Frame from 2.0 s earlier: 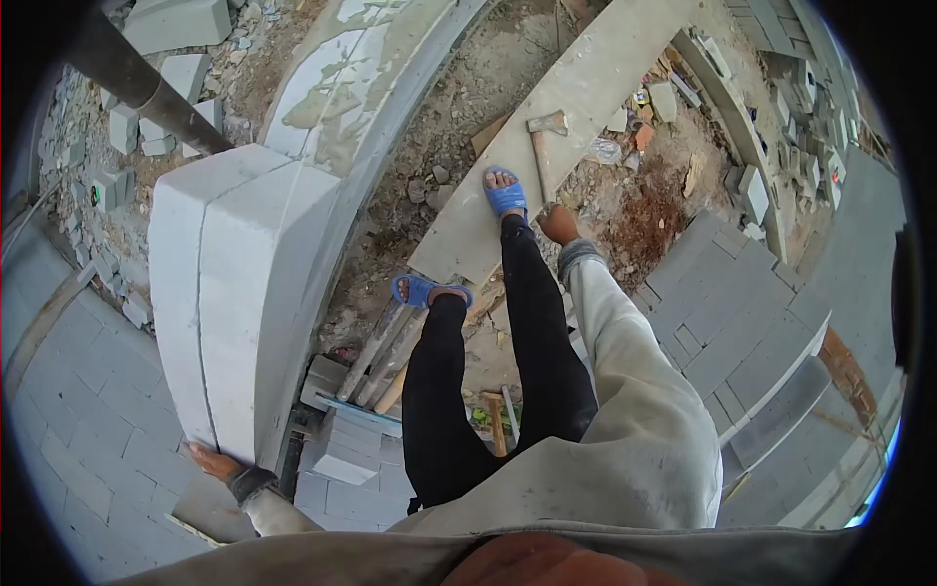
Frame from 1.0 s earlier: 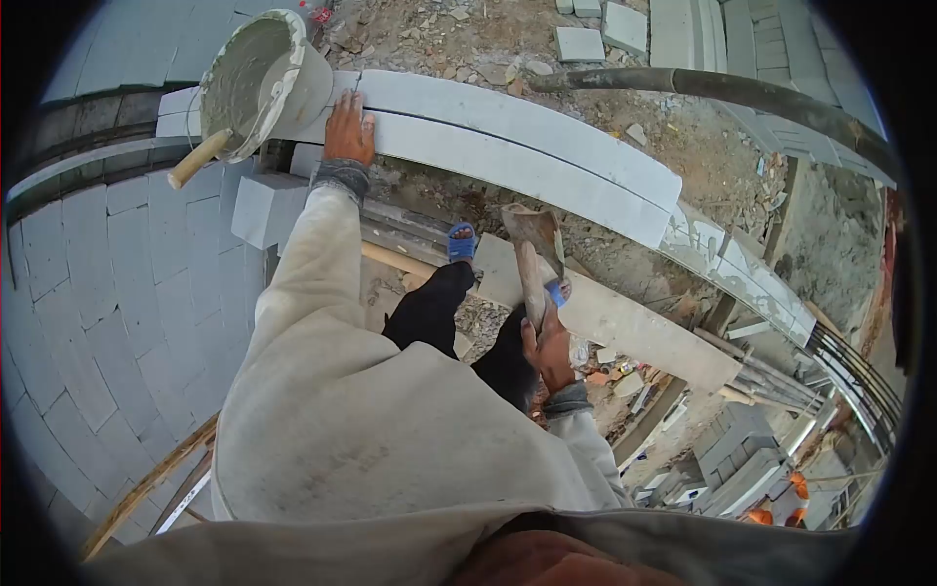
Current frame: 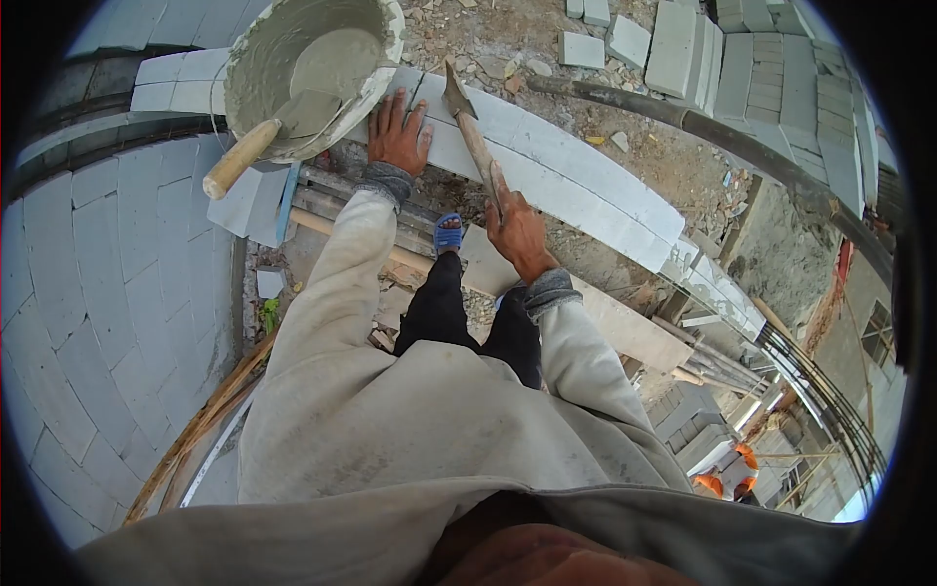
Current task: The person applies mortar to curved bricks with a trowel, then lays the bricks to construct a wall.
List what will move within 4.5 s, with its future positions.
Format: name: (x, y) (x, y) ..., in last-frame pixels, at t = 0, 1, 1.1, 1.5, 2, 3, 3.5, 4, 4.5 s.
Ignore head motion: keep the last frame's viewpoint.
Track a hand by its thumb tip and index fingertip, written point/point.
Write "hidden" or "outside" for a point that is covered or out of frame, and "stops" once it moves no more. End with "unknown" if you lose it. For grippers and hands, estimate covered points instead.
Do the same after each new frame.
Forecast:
hatchet with wooden handle: (473, 136) (625, 282) (619, 247) (588, 223) (608, 227) (532, 195) (489, 133) (545, 296) hidden
left hand: (427, 129)/(423, 101) (579, 163)/(571, 132) (578, 160)/(568, 130) (571, 155)/(562, 125) (573, 157)/(561, 125) (457, 141)/(455, 112) (451, 142)/(453, 113) (442, 172)/(434, 136) (204, 148)/(250, 126)
right hand: (489, 203)/(500, 161) (656, 319)/(656, 311) (661, 299)/(660, 287) (653, 289)/(648, 277) (656, 292)/(654, 279) (548, 293)/(576, 266) (503, 223)/(526, 183) (556, 373)/(574, 364) (540, 417)/(542, 419)

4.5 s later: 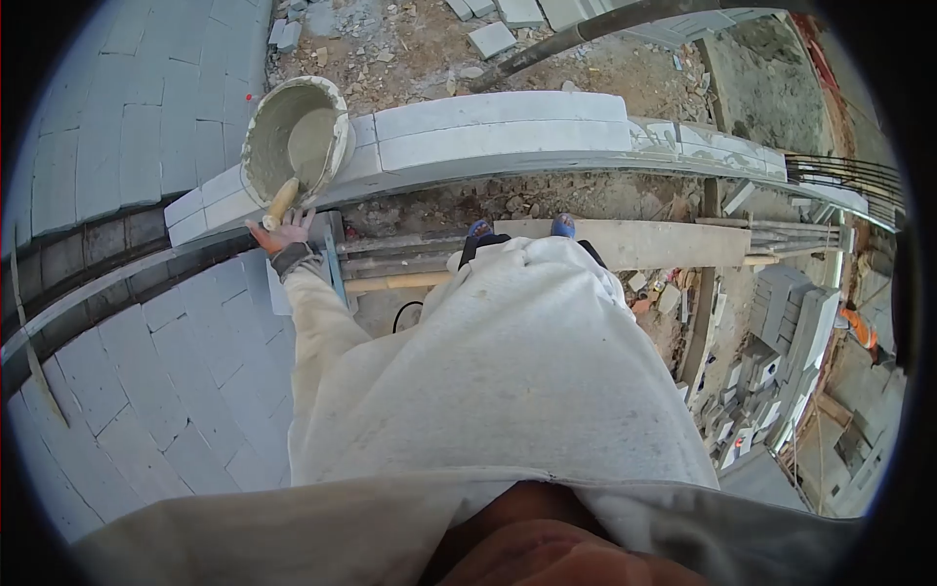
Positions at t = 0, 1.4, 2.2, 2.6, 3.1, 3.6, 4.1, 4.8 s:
hatchet with wooden handle: hidden (609, 298) (679, 247) stops
mortar bucket: (297, 144) (593, 86) (762, 203) (773, 212) (737, 207) (740, 211) (692, 207) (595, 250)
trowel with wooden handle: (287, 195) (579, 166) (763, 246) (781, 257) (775, 231) (763, 230) (731, 219) (631, 148)
left hand: (252, 215)/(277, 200) (582, 164)/(554, 139) (765, 235)/(766, 238) (768, 251)/(768, 226) (726, 238)/(726, 220) (731, 249)/(731, 234) (683, 255)/(679, 235) (588, 304)/(578, 288)
right hand: (615, 327)/(620, 332) (678, 309)/(671, 315) (712, 281)/(705, 283) (802, 287)/(796, 277) (782, 241)/(783, 227) (768, 235)/(767, 224) (743, 240)/(734, 237) (624, 181)/(624, 174)

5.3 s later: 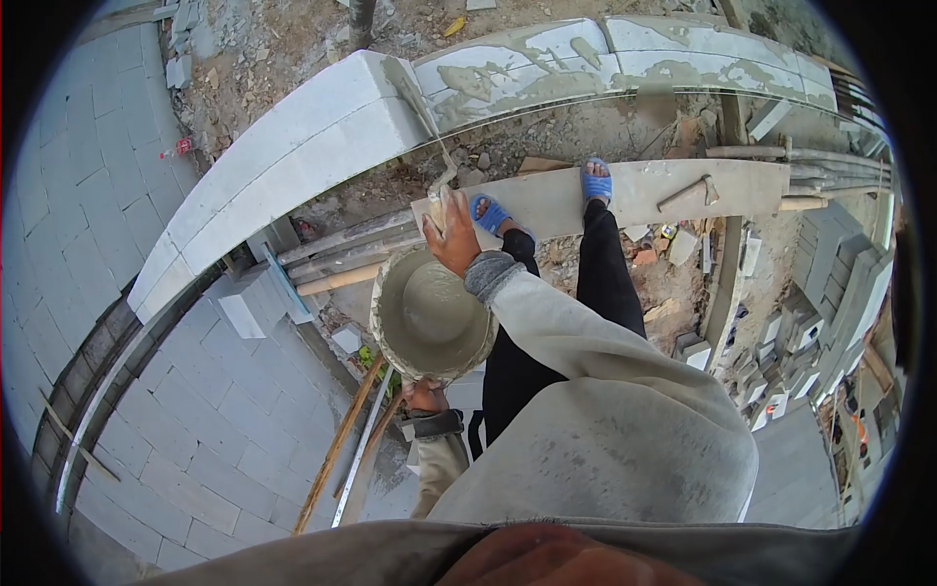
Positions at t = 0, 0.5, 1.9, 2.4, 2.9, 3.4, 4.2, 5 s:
mortar bucket: (433, 312) (438, 308) (467, 272) (405, 325) (339, 338) (196, 280) (229, 165) (229, 165)
trowel with wooden handle: (433, 139) (455, 172) (528, 103) (465, 100) (343, 110) (151, 178) (281, 196) (209, 171)
left hand: (430, 384)/(409, 357) (436, 378)/(419, 355) (469, 357)/(447, 336) (423, 389)/(410, 389) (363, 403)/(345, 386) (238, 386)/(213, 355) (268, 303)/(276, 277) (445, 284)/(430, 260)
right hand: (424, 220)/(440, 185) (440, 243)/(457, 211) (632, 167)/(616, 116) (321, 94)/(311, 89) (281, 112)/(281, 101) unknown

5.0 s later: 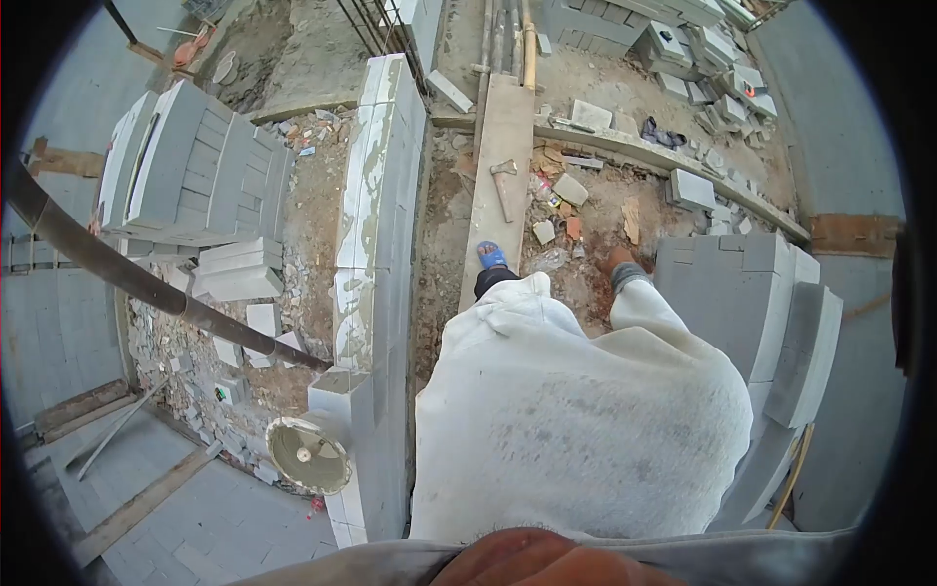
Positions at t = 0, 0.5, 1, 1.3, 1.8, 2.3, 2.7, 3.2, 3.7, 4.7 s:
shorter white block piece: hidden hidden hidden hidden (805, 312) (805, 312) (805, 312) (798, 314) (792, 298) (553, 373)
longer white block piece: hidden hidden hidden hidden (794, 382) (794, 382) (794, 382) (789, 388) (790, 381) (639, 303)
left hand: (420, 412)/(413, 411) (382, 202)/(391, 222) (421, 263)/(417, 265) (422, 287)/(404, 286) (455, 249)/(433, 238) (765, 296)/(776, 265) (807, 325)/(830, 326) (806, 318)/(819, 328) (798, 318)/(814, 322) (581, 397)/(573, 382)
right hand: (598, 269)/(613, 260) (640, 285)/(644, 297) (581, 427)/(589, 432) (619, 395)/(623, 400) (726, 386)/(735, 381) (793, 378)/(812, 386) (794, 378)/(812, 382) (789, 385)/(810, 383) (786, 382)/(807, 377) (651, 320)/(637, 318)

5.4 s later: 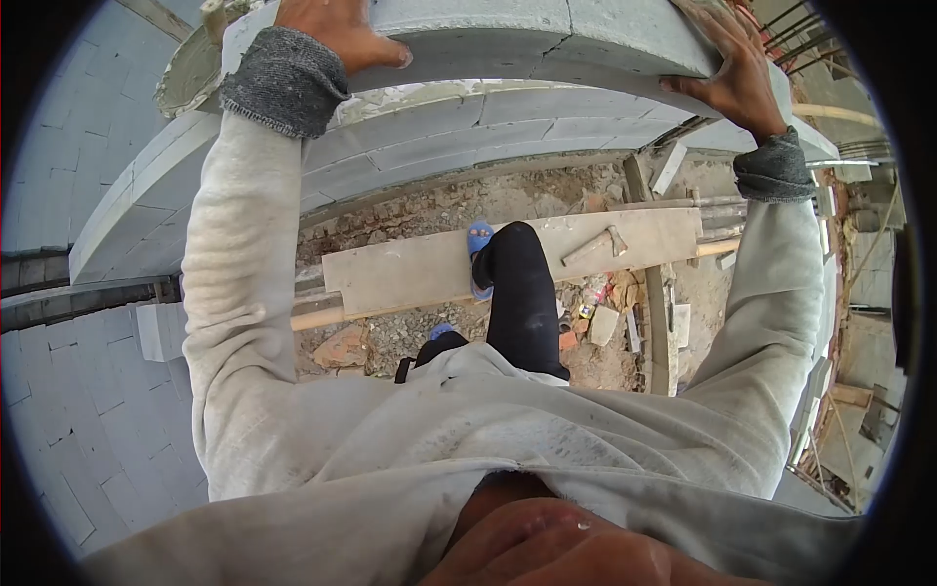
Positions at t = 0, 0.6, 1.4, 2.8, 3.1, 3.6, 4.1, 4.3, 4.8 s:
shorter white block piece: (417, 32) (422, 6) (402, 70) (389, 80) (390, 80) (392, 77) (382, 76) stops
longer white block piece: (666, 44) outside (540, 35) (530, 43) (535, 42) outside (630, 1) (630, 92) (571, 196)
left hand: (398, 53)/outside (423, 0)/outside (403, 59)/(405, 22) (388, 71)/(392, 32) (387, 73)/(391, 33) (386, 74)/(388, 33) (539, 65)/(517, 50) (628, 149)/(592, 89) (564, 185)/(570, 161)
right hand: (673, 89)/outside outside (538, 43)/(518, 6) (528, 51)/(505, 13) (537, 51)/(515, 13) outside outside (630, 62)/(679, 73) (581, 182)/(589, 208)

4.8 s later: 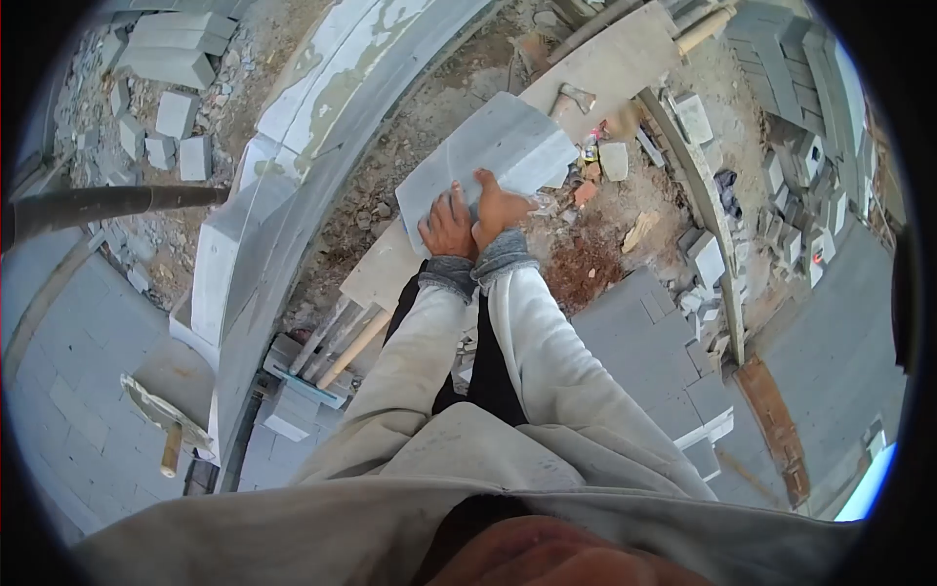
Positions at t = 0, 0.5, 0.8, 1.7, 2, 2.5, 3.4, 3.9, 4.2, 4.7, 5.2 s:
trowel with wooden handle: (171, 447) (171, 447) (171, 447) (174, 426) (170, 447) (146, 531) (168, 467) (184, 470) (194, 471) stops
longer white block piece: (488, 168) (462, 188) (352, 339) (305, 519) (262, 537) (222, 535) (241, 547) (267, 574) outside hidden (94, 155)
left hand: (467, 209)/(453, 182) (438, 241)/(411, 203) (369, 395)/(325, 375) (343, 539)/(333, 534) (305, 558)/(290, 553) (265, 566)/(247, 545) (281, 571)/(270, 556) outside/(296, 585) outside unknown
right hand: (484, 180)/(513, 190) (536, 185)/(537, 179) (278, 355)/(245, 312) (172, 437)/(164, 422) (166, 460)/(160, 442) (144, 543)/(142, 558) (160, 482)/(162, 467) (211, 553)/(207, 536) outside unknown

